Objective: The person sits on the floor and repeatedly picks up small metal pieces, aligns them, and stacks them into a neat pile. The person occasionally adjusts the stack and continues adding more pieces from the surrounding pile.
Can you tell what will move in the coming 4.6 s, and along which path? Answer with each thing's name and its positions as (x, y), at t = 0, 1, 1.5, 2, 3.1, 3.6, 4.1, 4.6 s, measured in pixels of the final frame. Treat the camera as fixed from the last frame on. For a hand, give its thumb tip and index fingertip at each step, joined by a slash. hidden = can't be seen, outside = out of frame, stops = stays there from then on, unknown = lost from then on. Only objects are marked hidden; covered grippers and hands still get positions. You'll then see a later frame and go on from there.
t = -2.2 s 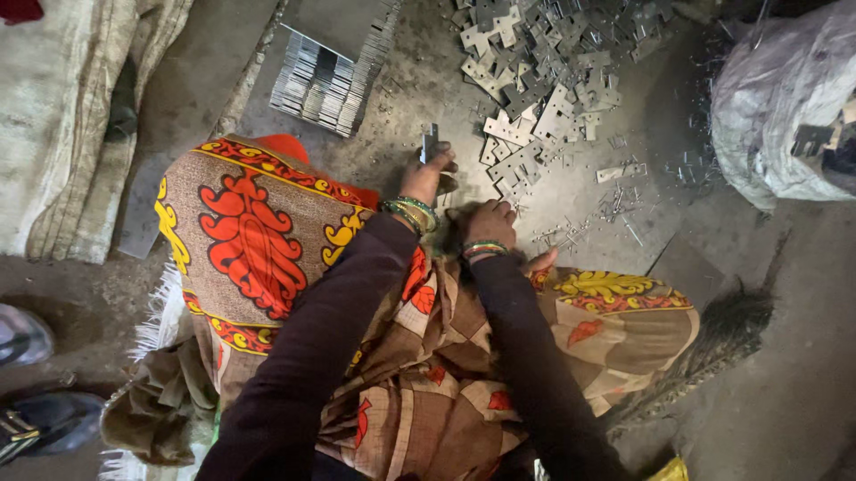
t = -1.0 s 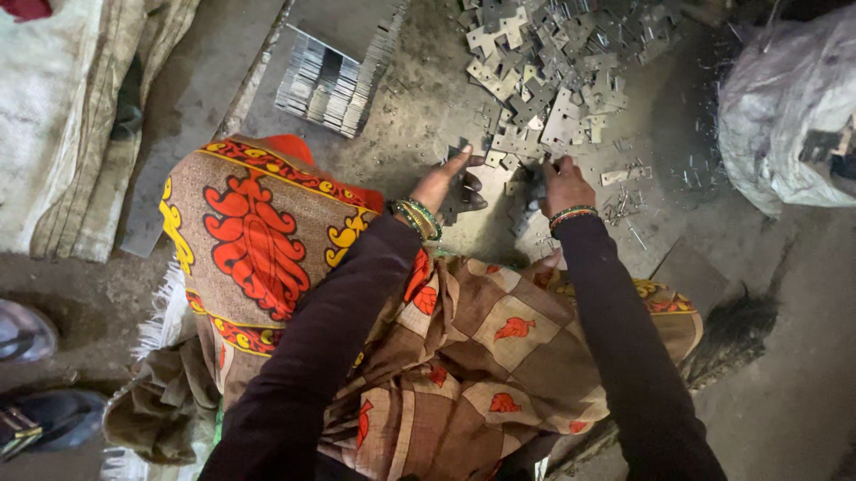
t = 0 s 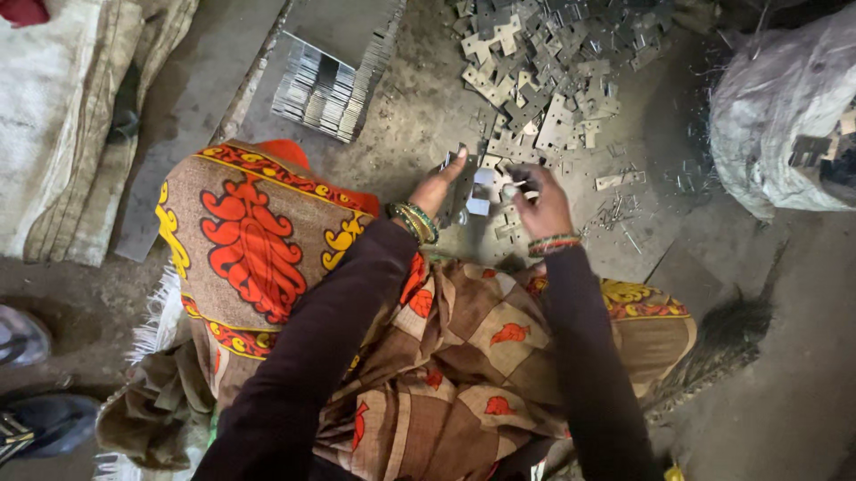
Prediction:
stack of notched metal plates: (451, 184) (449, 184) (451, 183) (445, 190) (453, 169) (443, 161) (445, 163) (439, 176)
left hand: (459, 155)/(467, 167) (449, 144)/(472, 167) (464, 158)/(473, 167) (450, 151)/(467, 171) (445, 136)/(474, 151) (440, 137)/(459, 147) (437, 131)/(462, 144) (436, 143)/(457, 161)
right hand: (510, 201)/(508, 173) (512, 174)/(510, 168) (566, 172)/(568, 165) (544, 145)/(570, 136) (526, 166)/(542, 145) (498, 179)/(506, 165) (534, 163)/(544, 133) (536, 181)/(545, 170)

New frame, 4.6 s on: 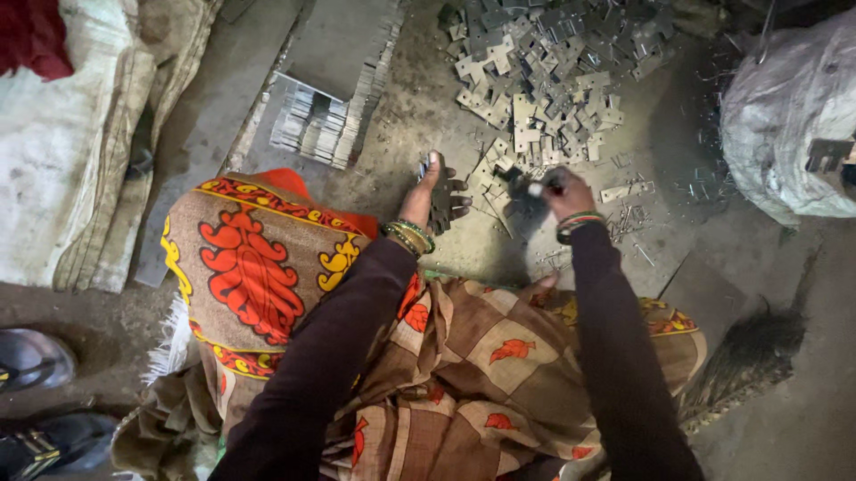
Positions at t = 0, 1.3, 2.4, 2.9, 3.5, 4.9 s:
stack of notched metal plates: (436, 191) (436, 192) (443, 195) (439, 190) (439, 171) (450, 178)
left hand: (429, 160)/(454, 175) (427, 157)/(449, 172) (435, 156)/(467, 177) (442, 161)/(465, 176) (431, 142)/(460, 152) (453, 171)/(469, 167)
right hand: (536, 190)/(545, 179) (529, 217)/(541, 197) (528, 165)/(531, 154) (525, 176)/(514, 162) (513, 112)/(522, 82) (529, 192)/(538, 168)

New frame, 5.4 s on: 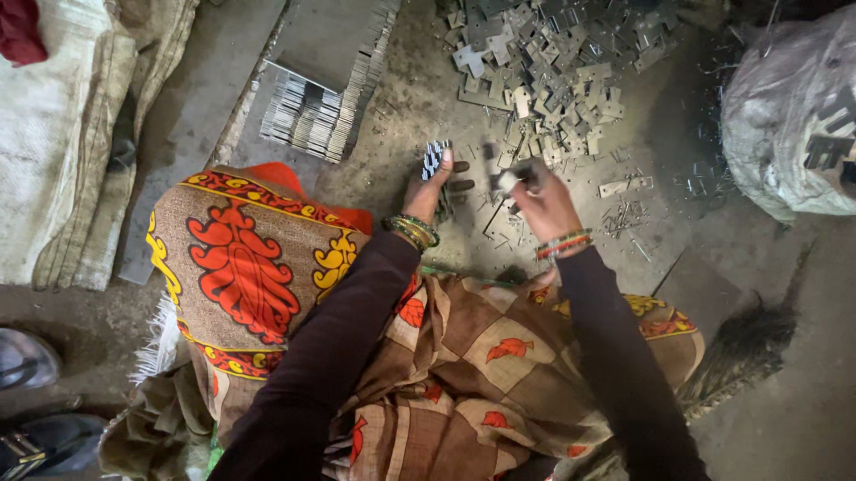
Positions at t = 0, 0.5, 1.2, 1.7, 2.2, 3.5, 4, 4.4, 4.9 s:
stack of notched metal plates: (437, 174) (438, 178) (450, 182) (450, 187) (452, 183) (451, 182) (452, 178) (452, 177) (445, 168)
notched metal plate: hidden hidden hidden hidden hidden (511, 184) (489, 195) hidden hidden
left hand: (448, 156)/(455, 163) (450, 165)/(451, 161) (452, 167)/(472, 158) (448, 162)/(470, 170) (457, 164)/(479, 170) (447, 158)/(467, 162) (456, 163)/(463, 158) (435, 148)/(468, 153) (453, 159)/(457, 151)
right hand: (513, 190)/(515, 179) (520, 196)/(523, 182) (540, 219)/(543, 182) (515, 188)/(526, 178) (576, 182)/(574, 157) (513, 200)/(528, 191) (479, 205)/(492, 191) (512, 166)/(526, 142) (526, 191)/(533, 179)

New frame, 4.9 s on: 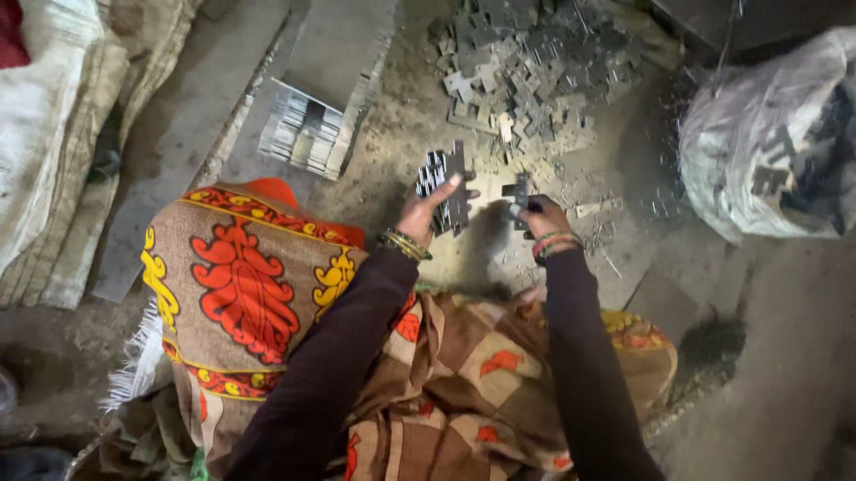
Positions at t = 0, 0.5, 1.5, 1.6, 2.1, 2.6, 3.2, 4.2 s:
stack of notched metal plates: (444, 187) (457, 185) (455, 194) (456, 195) (424, 193) (443, 210) (458, 217) (456, 212)
notched metal plate: hidden hidden (536, 208) (542, 203) (539, 220) (473, 208) hidden hidden
left hand: (453, 180)/(456, 171) (449, 168)/(470, 170) (456, 177)/(470, 177) (457, 174)/(468, 177) (418, 177)/(435, 173) (438, 190)/(449, 190) (464, 224)/(434, 178) (441, 231)/(444, 183)
right hand: (516, 213)/(522, 202) (543, 143)/(563, 113) (553, 215)/(559, 194) (550, 214)/(559, 204) (549, 235)/(564, 235) (489, 218)/(482, 195) (462, 238)/(477, 200) (460, 239)/(484, 191)

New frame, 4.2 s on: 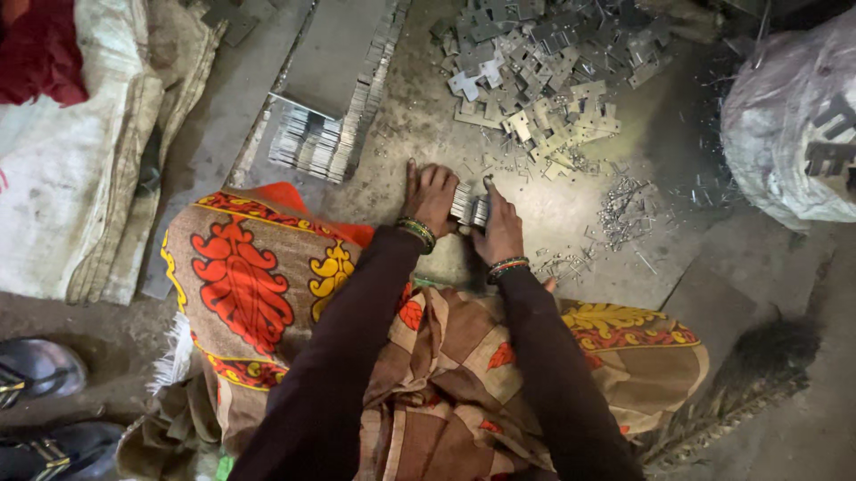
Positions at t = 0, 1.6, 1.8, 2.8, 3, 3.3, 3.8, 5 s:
stack of notched metal plates: (468, 206) outside hidden hidden hidden hidden hidden hidden
left hand: (456, 226)/(454, 178) outside (382, 18)/outside (502, 192)/(505, 175) (500, 194)/(505, 177) (506, 197)/(520, 177) (486, 365)/(510, 348) (456, 193)/(456, 177)
right hand: (475, 232)/(494, 182) outside (483, 78)/(515, 26) (624, 49)/(645, 31) (614, 78)/(634, 55) (578, 118)/(597, 86) (550, 174)/(561, 137) (803, 176)/(803, 164)

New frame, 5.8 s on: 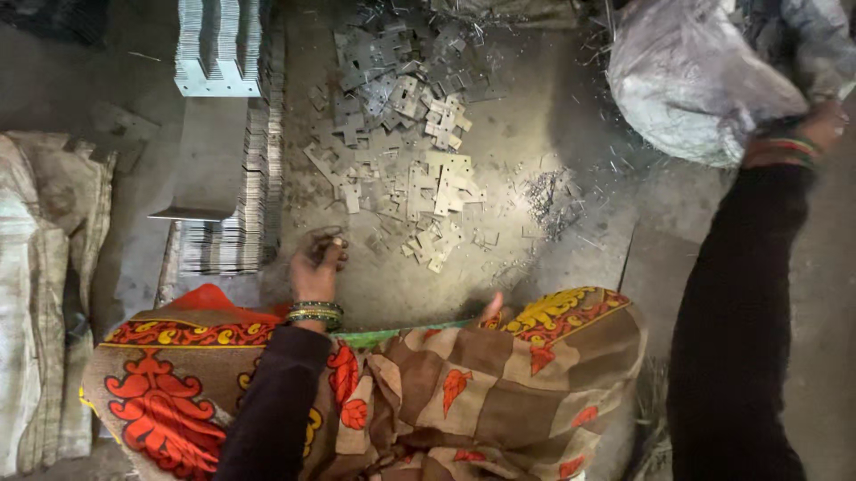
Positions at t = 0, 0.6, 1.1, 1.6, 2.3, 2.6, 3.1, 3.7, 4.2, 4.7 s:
white sack of metal pieces: (722, 73) (637, 60) stops
small bunch of metal plates: hidden hidden hidden (332, 243) (385, 249) (368, 249) (353, 247) (358, 240) (376, 239) (362, 244)
left hand: (339, 245)/(337, 236) (342, 233)/(339, 223) (337, 239)/(334, 227) (324, 221)/(340, 220) (357, 225)/(379, 233) (373, 231)/(387, 230) (360, 230)/(372, 232) (365, 228)/(379, 232) (381, 226)/(392, 231) (366, 227)/(387, 238)
right hand: (812, 84)/(798, 87) (481, 183)/(477, 167) (439, 208)/(427, 190) (413, 198)/(407, 184) (413, 216)/(398, 202) (453, 235)/(441, 212) (452, 253)/(453, 225) (466, 246)/(472, 233) (424, 238)/(433, 229) (457, 254)/(460, 231)

